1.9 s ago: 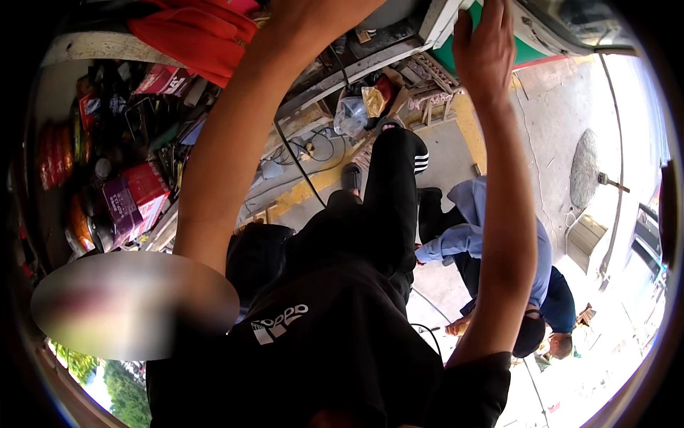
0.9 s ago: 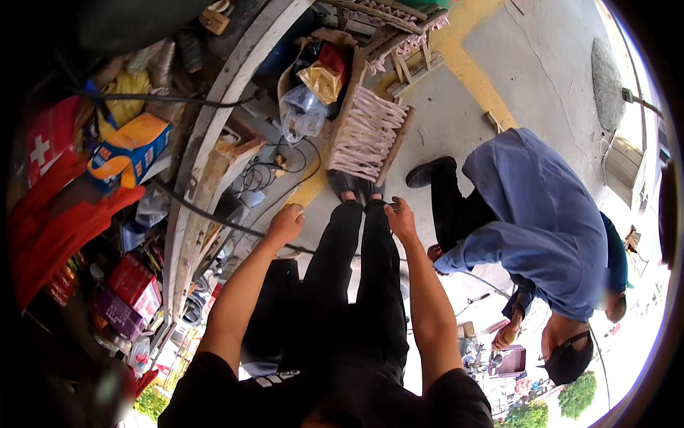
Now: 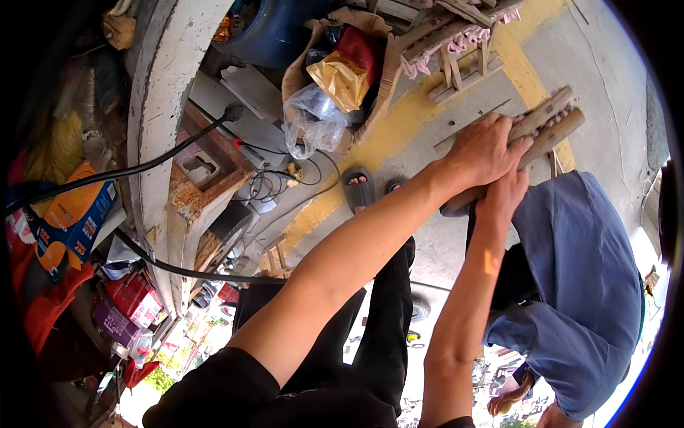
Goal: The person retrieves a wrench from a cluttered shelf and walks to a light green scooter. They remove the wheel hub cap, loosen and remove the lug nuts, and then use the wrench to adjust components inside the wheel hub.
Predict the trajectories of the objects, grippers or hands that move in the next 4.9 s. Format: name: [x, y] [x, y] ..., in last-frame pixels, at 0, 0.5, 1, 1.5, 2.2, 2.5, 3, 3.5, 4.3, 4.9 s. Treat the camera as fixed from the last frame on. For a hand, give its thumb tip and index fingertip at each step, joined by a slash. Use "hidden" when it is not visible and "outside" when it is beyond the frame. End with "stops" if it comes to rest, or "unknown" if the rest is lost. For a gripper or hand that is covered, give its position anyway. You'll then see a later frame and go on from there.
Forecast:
wooden folding stool with pink straps: [520, 141] [486, 51] stops
brown cardboard box of plastic bags: [340, 81] [340, 81] [358, 99] [363, 196] hidden hidden hidden hidden hidden hidden
left hand: [527, 140]/[504, 132] [301, 83]/[276, 82] [311, 88]/[301, 100] [314, 212]/[305, 228] outside unknown
right hand: [519, 144]/[508, 134] [425, 104]/[446, 105] [406, 104]/[413, 105] [419, 214]/[424, 213] unknown

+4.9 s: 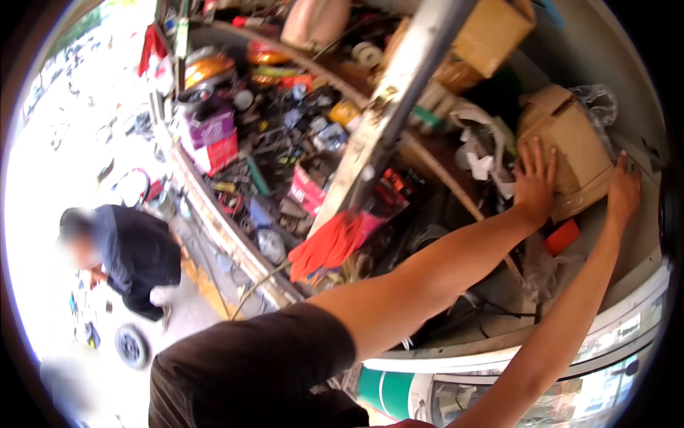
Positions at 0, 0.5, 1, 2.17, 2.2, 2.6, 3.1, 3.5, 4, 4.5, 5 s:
brown cardboard box of plastic bags: [566, 150] [573, 159] [531, 143] stops
pink A+ cardboard box of parts: [318, 187] [318, 187] [318, 187] [328, 189] [329, 189] [334, 194] [342, 201] [343, 208] [346, 206] [344, 195] [341, 195]
plastic-wrapped pack of small red boxes: hidden hidden [336, 181] [333, 182] [333, 182] [348, 173] [392, 168] [393, 171] [332, 196] [335, 200] [353, 191]
left hand: [558, 191]/[553, 146] [437, 328]/[457, 318] [195, 300]/[190, 292] [329, 213]/[330, 208] [329, 214]/[330, 209] [323, 218]/[326, 212] [315, 226]/[322, 218] [310, 234]/[318, 223] [304, 244]/[312, 232] [317, 229]/[316, 220] [329, 221]/[331, 205]
right hand: [620, 150]/[627, 164] [593, 174]/[618, 189] [349, 310]/[369, 303] [351, 215]/[366, 185] [351, 214]/[366, 185] [368, 193]/[383, 176] [403, 174]/[425, 169] [400, 178]/[423, 175] [340, 224]/[352, 192] [338, 222]/[359, 194] [369, 213]/[387, 197]

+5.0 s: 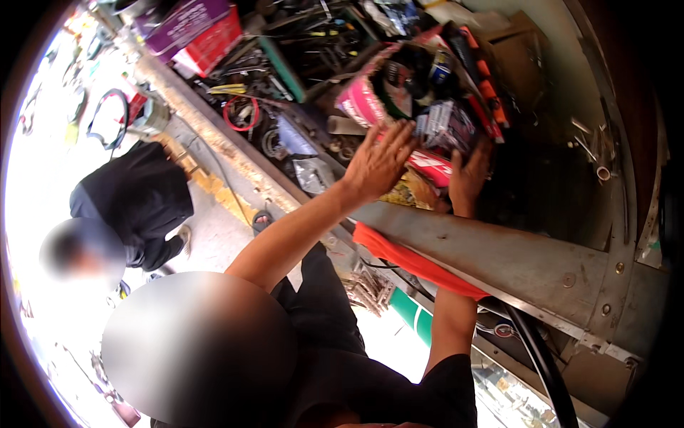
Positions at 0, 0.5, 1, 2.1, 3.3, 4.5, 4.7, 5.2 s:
long screwdriver with brown handle: hidden hidden hidden hidden [219, 84] [231, 364] [226, 371] [176, 357]
left hand: [403, 168]/[409, 144] [213, 304]/[208, 304] [220, 276]/[218, 272] [238, 318]/[237, 316] [234, 313]/[234, 312] [243, 384]/[254, 385] [242, 392]/[256, 389] [210, 404]/[221, 401]
right hand: [453, 152]/[483, 137] [363, 277]/[358, 272] [340, 242]/[344, 230] [359, 237]/[361, 223] [221, 97]/[219, 88] [221, 345]/[209, 339] [216, 357]/[203, 351] [170, 351]/[164, 343]

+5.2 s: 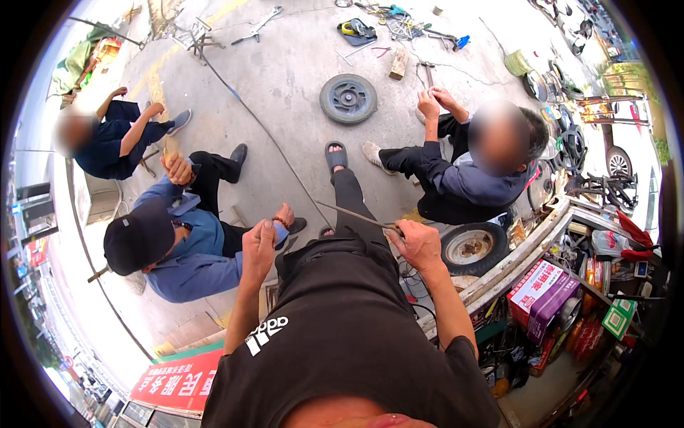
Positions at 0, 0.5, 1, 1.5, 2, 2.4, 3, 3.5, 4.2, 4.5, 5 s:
long screwdriver with brown handle: [369, 220] [365, 102] [406, 118] [384, 34] outside outside outside outside outside hidden hidden
left hand: [272, 220]/[271, 239] [274, 126]/[268, 124] [237, 153]/[239, 160] [241, 22]/[244, 28] outside outside outside outside outside outside outside
right hand: [388, 230]/[401, 230] [384, 115]/[394, 118] [395, 129]/[398, 139] [350, 14]/[351, 20] outside outside outside outside outside outside outside

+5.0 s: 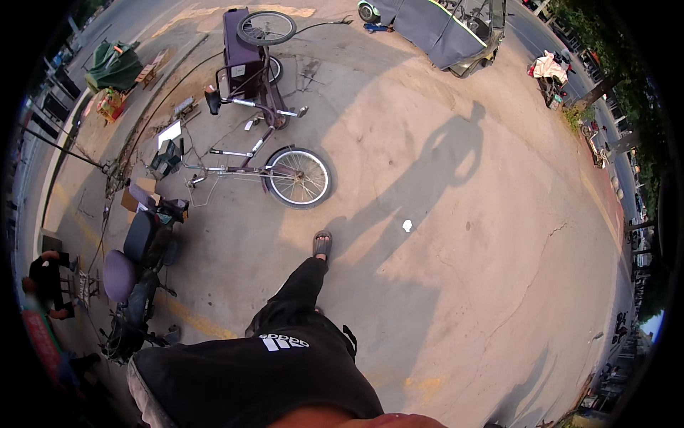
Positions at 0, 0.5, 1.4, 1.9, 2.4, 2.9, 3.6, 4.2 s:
long screwdriver with brown handle: hidden hidden [414, 118] [394, 57] [379, 21] [363, 23] outside outside
left hand: [260, 318]/[258, 316] [331, 188]/[329, 187] [323, 139]/[320, 144] [329, 45]/[327, 49] [313, 45]/[312, 49] [289, 7]/[287, 11] outside outside
right hand: [382, 321]/[381, 327] [421, 227]/[419, 237] [412, 112]/[415, 120] [407, 92]/[411, 96] [379, 21]/[381, 25] [362, 24]/[364, 23] outside/[349, 1] outside

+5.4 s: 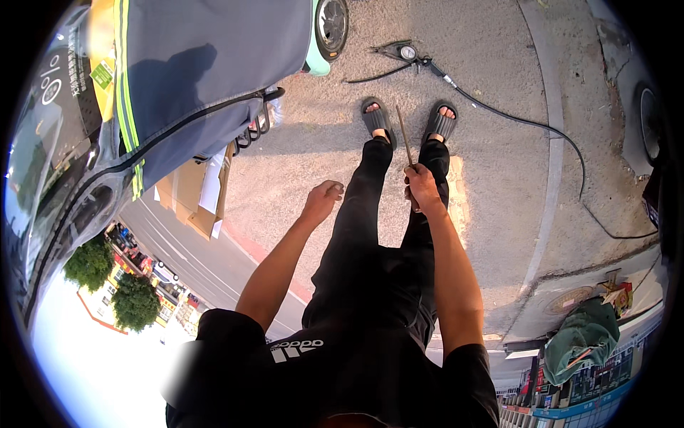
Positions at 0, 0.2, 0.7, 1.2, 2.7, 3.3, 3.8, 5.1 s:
long screwdriver with brown handle: [409, 158] [392, 136] [349, 68] [332, 59] [332, 65] [342, 60] [343, 58] [347, 55]
left hand: [338, 186]/[341, 186] [366, 178]/[367, 177] [354, 82]/[348, 78] [338, 60]/[331, 65] [322, 52]/[314, 58] [339, 79]/[323, 84] [327, 56]/[325, 57] [329, 55]/[334, 51]
right hand: [407, 167]/[406, 174] [394, 138]/[389, 153] [355, 85]/[353, 91] [338, 72]/[336, 86] [333, 64]/[334, 79] [335, 51]/[335, 61] [335, 49]/[338, 60] [338, 46]/[344, 57]

